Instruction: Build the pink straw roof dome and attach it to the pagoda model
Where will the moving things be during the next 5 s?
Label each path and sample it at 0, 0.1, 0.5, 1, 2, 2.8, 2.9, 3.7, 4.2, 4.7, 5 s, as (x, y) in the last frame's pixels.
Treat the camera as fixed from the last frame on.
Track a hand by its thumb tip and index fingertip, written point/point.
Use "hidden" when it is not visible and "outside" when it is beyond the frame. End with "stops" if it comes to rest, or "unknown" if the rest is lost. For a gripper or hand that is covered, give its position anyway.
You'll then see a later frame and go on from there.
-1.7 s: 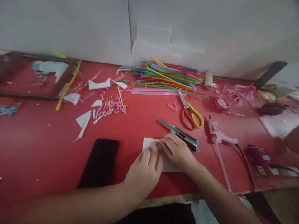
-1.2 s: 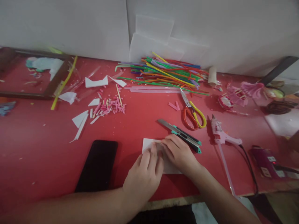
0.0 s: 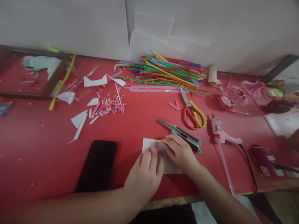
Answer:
black and teal utility knife: (182, 136) (182, 136) (182, 133) (182, 133) (182, 133) (181, 140) (181, 140) (180, 139) (181, 140) (183, 140) (187, 140)
right hand: (165, 143)/(160, 144) (165, 144)/(159, 144) (182, 133)/(179, 129) (165, 143)/(162, 143) (169, 139)/(166, 138) (176, 145)/(166, 139) (176, 145)/(166, 140) (174, 145)/(164, 142) (175, 146)/(166, 142) (180, 145)/(169, 142) (184, 144)/(171, 141)

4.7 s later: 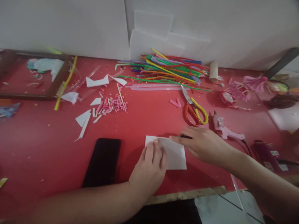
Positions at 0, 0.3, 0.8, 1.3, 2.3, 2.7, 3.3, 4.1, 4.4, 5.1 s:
white foam card: (166, 152) (166, 152) (166, 152) (166, 152) (166, 152) (166, 152) (166, 152) (166, 152) (166, 155) (158, 155)
black and teal utility knife: (185, 136) (188, 136) (192, 137) (184, 136) (183, 137) (187, 137) (191, 138) (184, 130) (182, 134) (177, 156)
left hand: (160, 159)/(163, 149) (160, 159)/(163, 149) (159, 159)/(163, 149) (159, 158)/(163, 149) (159, 158)/(163, 149) (160, 158)/(163, 149) (159, 159)/(162, 149) (163, 163)/(161, 142) (165, 164)/(162, 148) (158, 175)/(160, 147)
right hand: (182, 141)/(171, 139) (186, 141)/(173, 138) (191, 142)/(176, 139) (185, 134)/(174, 128) (177, 141)/(168, 138) (183, 140)/(171, 138) (190, 141)/(175, 139) (182, 133)/(169, 127) (180, 138)/(166, 132) (170, 150)/(164, 137)

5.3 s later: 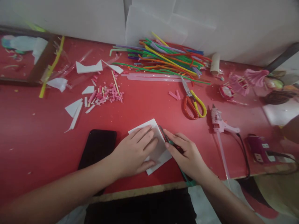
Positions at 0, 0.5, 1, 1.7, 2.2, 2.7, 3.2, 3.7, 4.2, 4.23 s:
black and teal utility knife: (176, 149) (176, 151) (177, 153) (178, 156) (178, 156) (179, 158) (180, 160) (181, 162) (184, 164) (184, 164)
right hand: (168, 143)/(163, 131) (168, 145)/(161, 133) (168, 145)/(160, 133) (169, 148)/(161, 135) (170, 149)/(161, 135) (170, 150)/(162, 136) (171, 152)/(162, 138) (172, 153)/(163, 139) stops

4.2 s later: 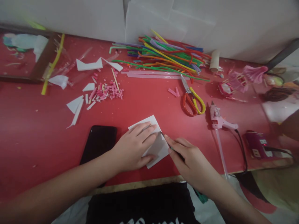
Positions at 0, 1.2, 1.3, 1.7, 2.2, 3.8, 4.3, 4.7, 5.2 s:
white foam card: (154, 144) (154, 144) (148, 138) (153, 129) (153, 133) (153, 133) (153, 133) (152, 138) (151, 141)
black and teal utility knife: (181, 157) (187, 129) stops
short wooden stick: hidden hidden hidden (161, 125) (178, 129) (161, 102) stops
long wooden stick: (115, 80) (115, 80) (115, 80) (115, 80) (115, 80) (123, 76) (161, 113) (159, 124) (164, 121)
left hand: (153, 155)/(157, 135) (140, 121)/(152, 107) (138, 126)/(153, 107) (144, 137)/(146, 112) (123, 102)/(127, 103) (126, 77)/(121, 83) (159, 128)/(154, 124) (158, 171)/(162, 151) (156, 137)/(154, 137)
right hand: (172, 149)/(162, 136) (144, 133)/(146, 122) (146, 131)/(146, 124) (161, 130)/(161, 121) (177, 132)/(179, 123) (180, 121)/(178, 116) (159, 129)/(158, 124) (170, 132)/(167, 131) (169, 132)/(167, 132)

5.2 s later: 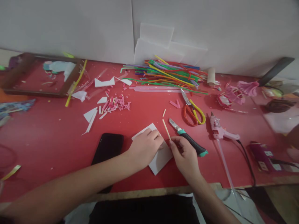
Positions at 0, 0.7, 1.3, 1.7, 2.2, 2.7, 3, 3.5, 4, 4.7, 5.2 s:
white foam card: (155, 149) (155, 149) (155, 149) (155, 149) (155, 149) (155, 149) (155, 149) (155, 149) (149, 141) stops
long wooden stick: (167, 130) (159, 135) (153, 140) (152, 142) (154, 144) (154, 143) (155, 142) (157, 144) (153, 135) (151, 136) (150, 136)
left hand: (160, 146)/(157, 145) (153, 153)/(151, 143) (151, 158)/(156, 145) (150, 160)/(152, 143) (151, 160)/(152, 142) (151, 160)/(152, 142) (152, 160)/(152, 142) (154, 162)/(155, 144) (143, 146)/(152, 135) (145, 143)/(150, 133) (145, 144)/(150, 130)
right hand: (172, 141)/(170, 141) (170, 145)/(167, 143) (164, 148)/(159, 146) (165, 149)/(157, 145) (165, 149)/(158, 146) (164, 149)/(158, 146) (166, 150)/(161, 146) (169, 151)/(166, 149) (157, 153)/(156, 148) (152, 152)/(149, 148) (152, 153)/(147, 148)

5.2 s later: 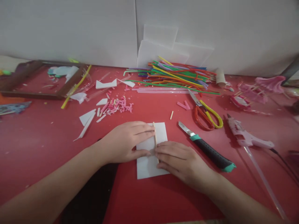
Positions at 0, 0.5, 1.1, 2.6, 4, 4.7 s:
black and teal utility knife: (206, 147) (206, 147) (206, 147) (203, 145) (181, 167) (177, 167)
right hand: (159, 165)/(153, 159) (159, 164)/(153, 158) (161, 165)/(158, 164) (189, 140)/(194, 130) (163, 144)/(156, 138) (162, 145)/(155, 140)

